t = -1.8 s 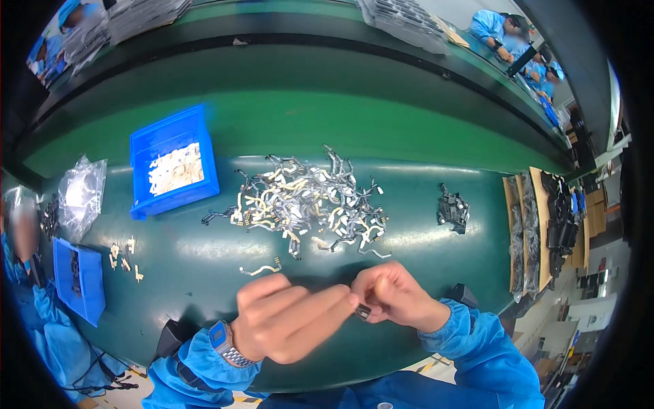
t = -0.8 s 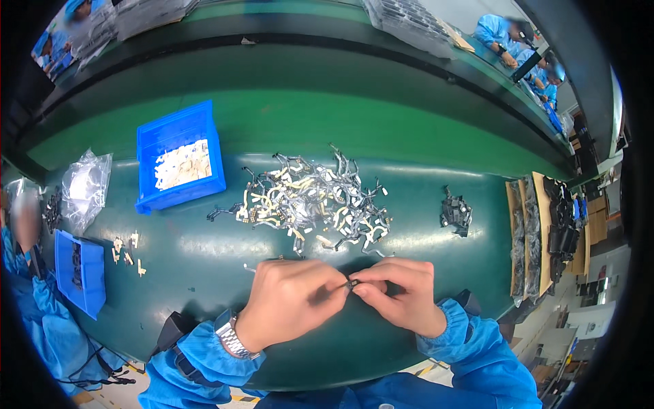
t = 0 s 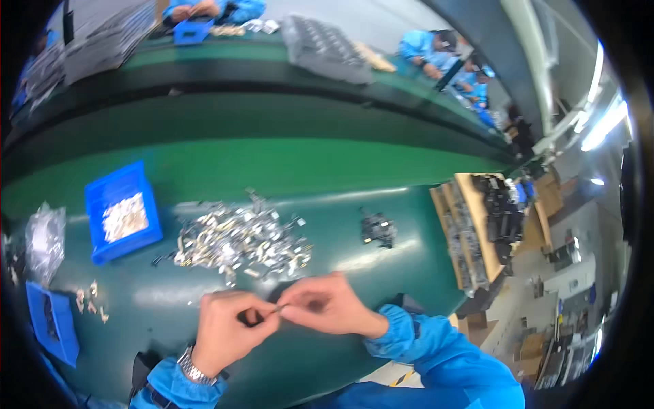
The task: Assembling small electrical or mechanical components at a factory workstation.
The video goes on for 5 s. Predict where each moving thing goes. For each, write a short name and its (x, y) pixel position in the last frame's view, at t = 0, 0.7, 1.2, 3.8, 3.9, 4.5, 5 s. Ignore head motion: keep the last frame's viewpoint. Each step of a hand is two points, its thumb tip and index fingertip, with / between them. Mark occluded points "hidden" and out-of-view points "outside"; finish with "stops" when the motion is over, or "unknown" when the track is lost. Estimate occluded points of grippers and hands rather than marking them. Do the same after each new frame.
left hand: (281, 315)/(275, 311) (277, 316)/(277, 313) outside unknown
right hand: (286, 314)/(283, 304) (435, 286)/(425, 271) outside (457, 329)/(470, 309) (434, 321)/(447, 301) (438, 282)/(455, 254) (366, 314)/(414, 298)

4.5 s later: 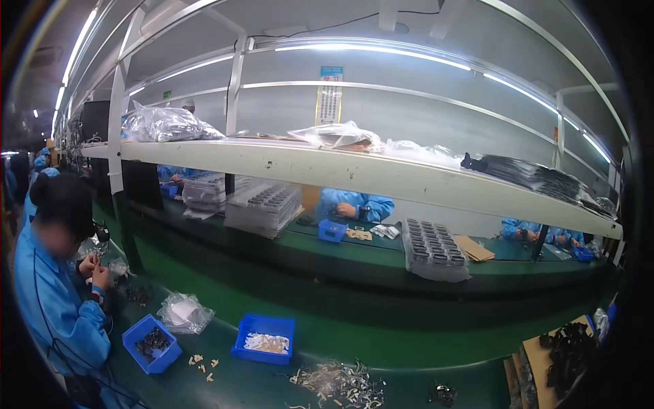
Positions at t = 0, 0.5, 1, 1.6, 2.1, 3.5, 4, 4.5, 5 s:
right hand: outside/(479, 399) outside (389, 407)/(394, 401) (388, 407)/(398, 396) (389, 406)/(402, 389) outside/(408, 392) outside/(406, 394) stops

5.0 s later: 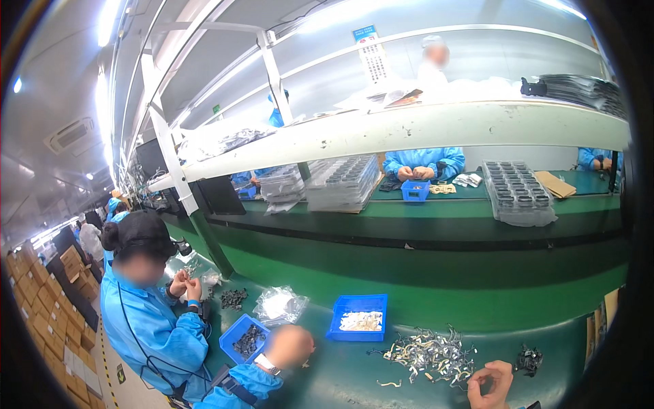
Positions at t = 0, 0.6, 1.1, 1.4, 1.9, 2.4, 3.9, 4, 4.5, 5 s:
small cream flex strip: hidden hidden hidden (300, 346) (305, 351) (306, 351) (440, 404) (442, 405) (438, 407) (437, 401)
left hand: (311, 349)/(309, 345) (302, 354)/(299, 348) (298, 354)/(296, 351) (296, 344)/(293, 345) (299, 351)/(294, 349) (304, 353)/(302, 347) (436, 406)/(436, 405) (436, 407)/(435, 406) (437, 405)/(436, 401) (433, 403)/(432, 402)
right hand: (472, 384)/(488, 363) (471, 384)/(487, 364) (471, 384)/(488, 363) (472, 384)/(489, 363) (474, 383)/(489, 361) (473, 383)/(489, 362) (443, 408)/(447, 403) (443, 408)/(448, 401) outside/(445, 405) (443, 403)/(448, 398)

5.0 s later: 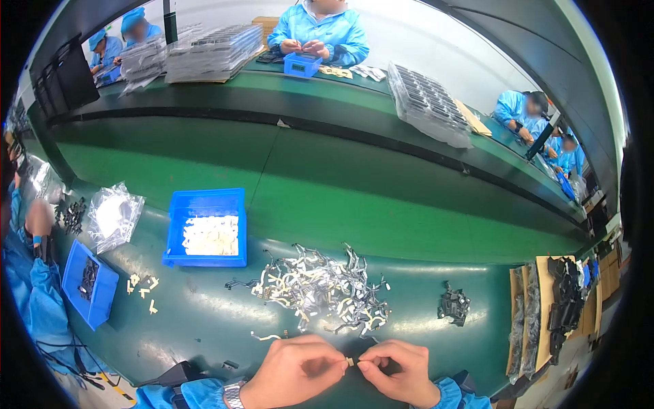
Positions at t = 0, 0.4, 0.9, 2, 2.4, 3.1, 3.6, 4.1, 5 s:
small black plastic housing: hidden hidden hidden hidden hidden (355, 347) (355, 360) (355, 368) (359, 380)
left hand: (346, 368)/(344, 365) (347, 368)/(345, 364) (347, 371)/(347, 365) (335, 333)/(334, 326) (332, 328)/(331, 320) (335, 365)/(348, 353) (328, 373)/(350, 361) (348, 375)/(347, 363) (353, 380)/(350, 375)
right hand: (360, 365)/(365, 360) (359, 367)/(362, 359) (357, 370)/(361, 361) (363, 302)/(363, 297) (243, 223)/(246, 219) (365, 358)/(358, 365) (360, 365)/(352, 368) (356, 367)/(359, 362) (359, 374)/(365, 372)

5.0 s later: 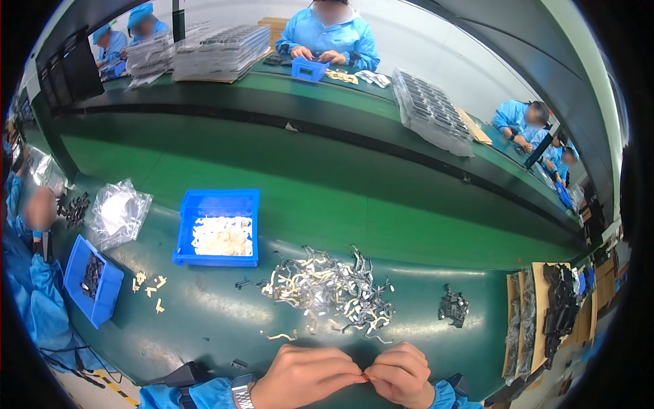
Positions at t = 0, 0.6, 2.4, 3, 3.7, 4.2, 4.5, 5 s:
small black plastic housing: (366, 377) hidden hidden (362, 372) (355, 369) stops
left hand: (360, 378)/(357, 373) (228, 247)/(234, 241) (345, 376)/(351, 365) (349, 375)/(358, 366) (345, 373)/(353, 364) stops
right hand: (365, 372)/(372, 370) (366, 353)/(372, 351) (356, 376)/(355, 371) (364, 378)/(360, 374) (361, 371)/(375, 373) (358, 375)/(373, 377) stops

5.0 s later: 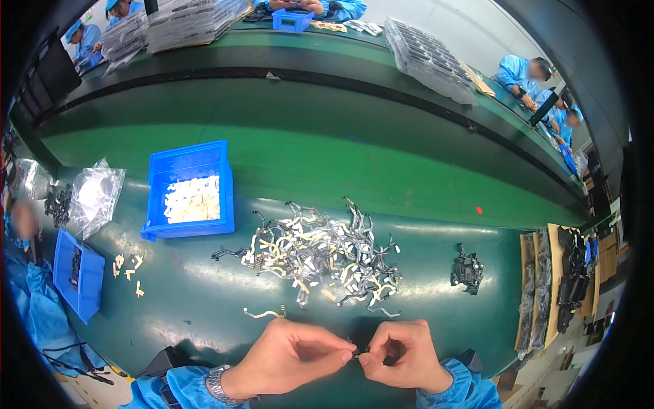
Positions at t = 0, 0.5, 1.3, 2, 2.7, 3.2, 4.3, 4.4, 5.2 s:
small black plastic housing: (357, 353) (356, 353) (359, 359) (359, 364) (359, 365) (357, 363) (477, 263) (480, 264) hidden
left hand: (345, 359)/(353, 348) (346, 361)/(353, 351) (342, 365)/(353, 355) (344, 366)/(357, 358) (347, 367)/(358, 354) (348, 369)/(357, 359) (328, 341)/(331, 338) (334, 342)/(336, 338) (340, 347)/(342, 336)
right hand: (356, 359)/(376, 360) (356, 359)/(376, 360) (363, 360)/(361, 351) (365, 365)/(356, 359) (365, 365)/(358, 363) (360, 367)/(360, 365) (474, 272)/(476, 264) (482, 272)/(485, 265) (373, 328)/(373, 317)

